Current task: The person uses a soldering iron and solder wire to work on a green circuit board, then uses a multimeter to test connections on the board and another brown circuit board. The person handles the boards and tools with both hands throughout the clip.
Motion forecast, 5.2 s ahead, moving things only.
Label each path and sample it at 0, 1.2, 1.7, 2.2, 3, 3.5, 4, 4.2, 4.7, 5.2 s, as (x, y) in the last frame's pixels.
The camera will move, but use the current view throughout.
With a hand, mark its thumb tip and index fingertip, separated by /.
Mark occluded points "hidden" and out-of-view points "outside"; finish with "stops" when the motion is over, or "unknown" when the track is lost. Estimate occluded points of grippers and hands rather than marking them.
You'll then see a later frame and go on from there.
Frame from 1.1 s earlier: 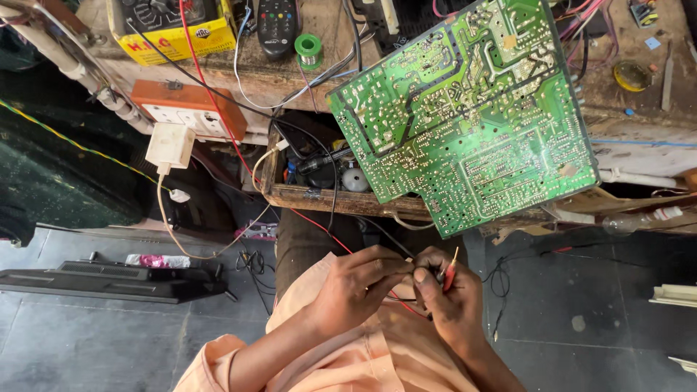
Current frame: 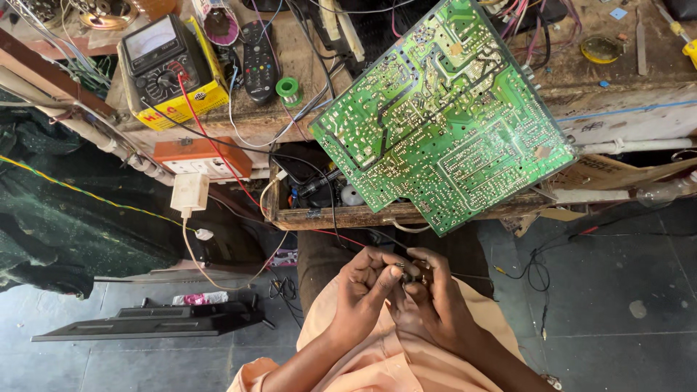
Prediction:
red multimeter probe: hidden hidden hidden (439, 269) (448, 269) (442, 279) hidden hidden hidden (410, 292)
black multimeter probe: hidden hidden hidden hidden hidden hidden hidden (416, 273) (424, 278) (434, 284)
right hand: (412, 286)/(414, 252) (415, 276)/(417, 264) (412, 274)/(414, 262) (417, 263)/(412, 251) (425, 258)/(418, 246) (416, 266)/(412, 253) (406, 294)/(408, 282) (414, 291)/(425, 281) (410, 286)/(418, 276) (426, 283)/(433, 268)

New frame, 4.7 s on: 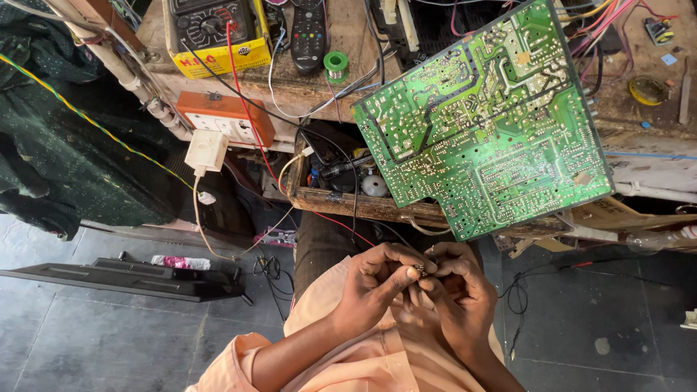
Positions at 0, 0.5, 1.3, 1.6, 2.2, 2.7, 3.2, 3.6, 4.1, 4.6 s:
small black electronic component: (420, 269) (422, 271) (418, 265) (420, 268) (420, 268) (420, 269) (419, 270) (421, 259) (461, 254) (458, 264)
red multimeter probe: hidden (424, 283) hidden hidden hidden hidden hidden hidden (444, 290) (431, 296)
black multimeter probe: (439, 273) (450, 280) hidden hidden hidden hidden hidden hidden (439, 304) (468, 305)
left hand: (412, 268)/(419, 266) (411, 269)/(418, 269) (407, 268)/(413, 263) (408, 270)/(415, 265) (408, 272)/(415, 267) (407, 272)/(413, 269) (405, 272)/(412, 270) (412, 260)/(417, 258) (415, 264)/(416, 262) (427, 268)/(429, 264)
right hand: (423, 279)/(432, 271) (442, 278)/(452, 264) (428, 274)/(430, 256) (433, 272)/(433, 256) (433, 269)/(432, 255) (432, 271)/(431, 258) (428, 271)/(430, 255) (427, 270)/(432, 252) (448, 263)/(443, 263) (561, 210)/(570, 198)

